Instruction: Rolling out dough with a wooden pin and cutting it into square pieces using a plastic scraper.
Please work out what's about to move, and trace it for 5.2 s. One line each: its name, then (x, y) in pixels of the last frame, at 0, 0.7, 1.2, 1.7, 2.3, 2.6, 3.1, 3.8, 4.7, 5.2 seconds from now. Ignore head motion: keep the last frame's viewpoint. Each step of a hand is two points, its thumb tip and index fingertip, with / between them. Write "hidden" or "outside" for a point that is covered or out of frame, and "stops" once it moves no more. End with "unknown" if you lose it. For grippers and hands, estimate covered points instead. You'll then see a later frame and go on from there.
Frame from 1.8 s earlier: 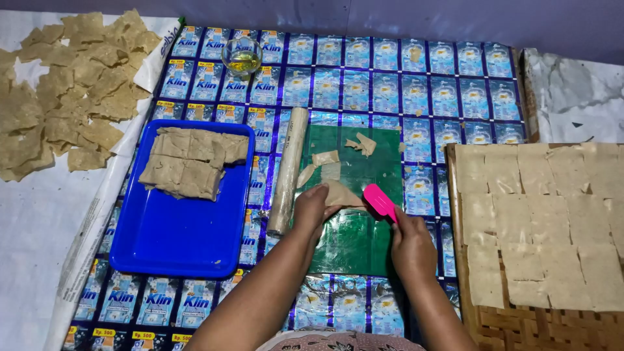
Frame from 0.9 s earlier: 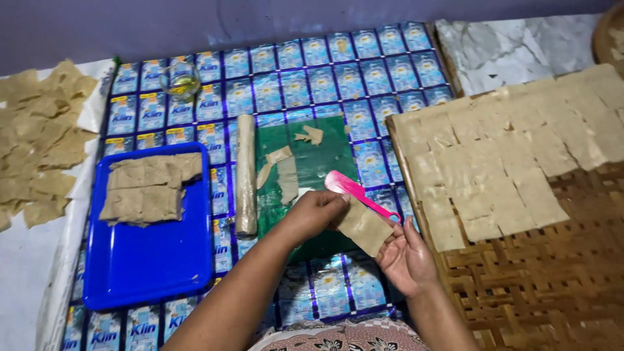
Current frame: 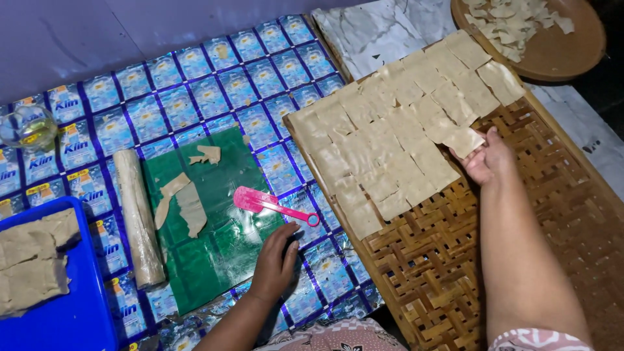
pink plastic scraper: (271, 205) (271, 205) (271, 205) (271, 205) (271, 205) (271, 205) (271, 205) (271, 205) (271, 205) (256, 215)
thin square dough sheet: (462, 140) (467, 156) (466, 157) (468, 158) (467, 160) (471, 162) (467, 157) (459, 150) (451, 165) hidden
left hand: (296, 244)/(297, 227) (296, 243)/(298, 229) (296, 243)/(298, 229) (298, 245)/(301, 231) (298, 245)/(301, 231) (298, 244)/(302, 232) (298, 245)/(303, 233) (298, 246)/(303, 234) (272, 244)/(281, 239) (155, 301)/(140, 278)
right hand: (493, 127)/(468, 131) (494, 136)/(476, 148) (494, 142)/(481, 148) (473, 168)/(478, 155) (476, 163)/(479, 161) (491, 166)/(491, 159) (459, 168)/(462, 167) (454, 164)/(458, 165) (351, 197)/(350, 194) (280, 225)/(261, 212)

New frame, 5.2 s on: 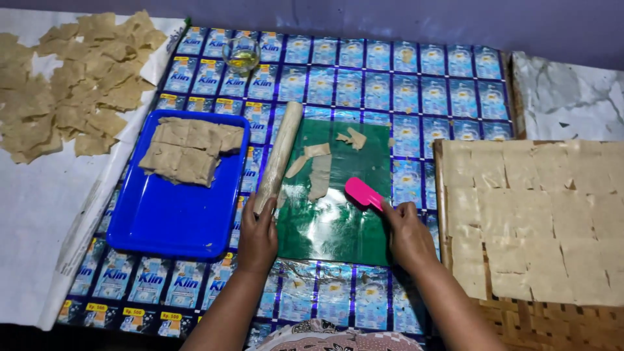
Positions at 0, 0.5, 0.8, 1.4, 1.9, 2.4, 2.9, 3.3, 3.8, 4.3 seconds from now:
pink plastic scraper: (375, 201) (343, 200) (296, 209) (218, 206) (224, 195) (192, 189) (310, 191) (341, 167) (366, 163) (356, 156)
wooden rolling pin: (278, 161) (267, 157) (260, 157) (256, 149) stops
thick square dough piece: (196, 168) (196, 168) (196, 168) (196, 168) (196, 168) (182, 176) (210, 187) (275, 166) (333, 127) (339, 136)
left hand: (272, 221)/(274, 197) (264, 215)/(258, 194) (229, 220)/(231, 195) (171, 175)/(175, 150) (179, 172)/(177, 151) (158, 172)/(175, 159) (190, 190)/(201, 181) (265, 171)/(270, 150) (321, 138)/(330, 106) (331, 140)/(345, 119)
right hand: (395, 222)/(384, 201) (341, 213)/(338, 209) (291, 221)/(289, 212) (209, 218)/(217, 202) (211, 205)/(217, 190) (189, 211)/(186, 185) (320, 220)/(312, 197) (351, 176)/(348, 163) (377, 174)/(376, 166) (367, 165)/(369, 161)

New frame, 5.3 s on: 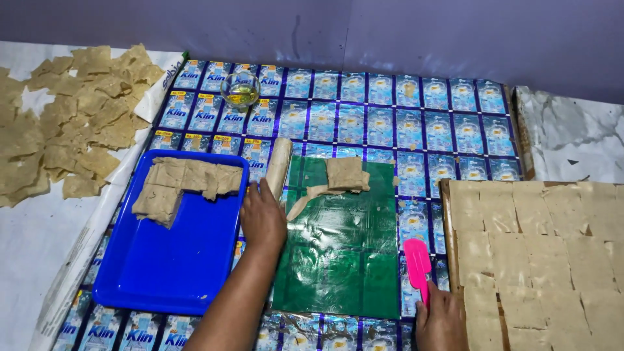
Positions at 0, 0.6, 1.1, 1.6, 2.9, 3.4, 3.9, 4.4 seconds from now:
wooden rolling pin: (274, 180) (335, 225) (342, 176) (341, 180) (334, 199) (338, 187) (331, 215) (337, 191)
left hand: (283, 204)/(263, 175) (328, 236)/(339, 209) (330, 186)/(313, 167) (320, 169)/(313, 171) (312, 189)/(306, 166) (313, 165)/(306, 141) (307, 220)/(299, 193) (311, 165)/(305, 139)
right hand: (421, 302)/(431, 281) (374, 204)/(387, 204) (375, 158)/(383, 173) (375, 168)/(378, 179) (361, 193)/(380, 168) (362, 164)/(374, 141) (357, 225)/(377, 196) (362, 164)/(376, 142)

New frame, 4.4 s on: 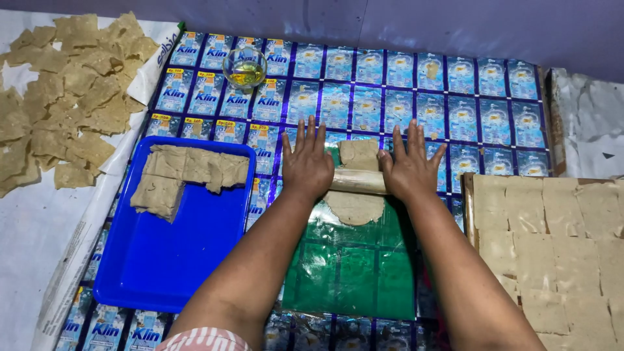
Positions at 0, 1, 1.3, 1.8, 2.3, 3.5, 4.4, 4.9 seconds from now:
pink plastic scraper: (433, 274) (433, 274) (433, 274) (428, 259) (464, 254) (410, 233) hidden hidden
wooden rolling pin: (357, 181) (350, 187) (345, 208) (291, 178) (256, 194) (268, 196) (344, 176) (348, 190)
left hand: (328, 153)/(320, 123) (326, 174)/(318, 153) (322, 206)/(316, 180) (294, 227)/(284, 221) (272, 236)/(271, 229) (278, 242)/(273, 231) (326, 161)/(317, 135) (323, 173)/(325, 144)
right hand: (382, 151)/(398, 126) (376, 174)/(394, 152) (372, 206)/(390, 175) (426, 286)/(436, 271) (447, 276)/(473, 252) (406, 242)/(410, 235) (373, 156)/(388, 134) (374, 165)/(386, 153)

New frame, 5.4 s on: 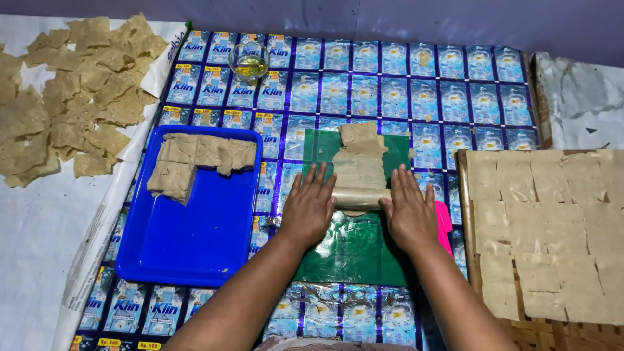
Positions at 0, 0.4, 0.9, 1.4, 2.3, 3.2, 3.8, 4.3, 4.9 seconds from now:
wooden rolling pin: (358, 199) (357, 200) (359, 166) (353, 191) (411, 169) (353, 184) (353, 214) (355, 192) (407, 185)
left hand: (333, 198)/(333, 172) (336, 195)/(331, 168) (336, 122)/(326, 95) (335, 181)/(331, 157) (357, 192)/(352, 190) (327, 158)/(322, 136) (326, 224)/(322, 196) (328, 173)/(324, 154) (334, 213)/(309, 187)
right hand: (383, 198)/(395, 172) (381, 199)/(400, 171) (384, 124)/(398, 104) (372, 185)/(381, 155) (425, 210)/(448, 183) (377, 168)/(385, 147) (378, 234)/(394, 199) (379, 175)/(386, 149) (417, 231)/(444, 205)

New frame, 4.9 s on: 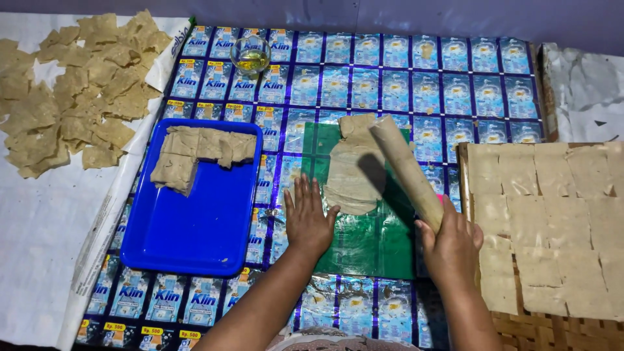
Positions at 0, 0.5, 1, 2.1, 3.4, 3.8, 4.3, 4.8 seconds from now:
wooden rolling pin: (409, 177) (445, 185) (450, 182) (350, 165) (376, 214) (360, 177) (351, 194) (353, 209)
left hand: (336, 205)/(312, 179) (342, 178)/(320, 154) (348, 172)/(325, 148) (330, 145)/(321, 120) (389, 188)/(395, 165) (336, 154)/(334, 123) (330, 186)/(328, 161) (329, 216)/(327, 188)
right hand: (420, 224)/(448, 197) (445, 235)/(474, 213) (448, 232)/(477, 213) (366, 150)/(369, 127) (378, 249)/(399, 222) (383, 190)/(381, 162) (374, 186)/(388, 158) (372, 218)/(394, 186)

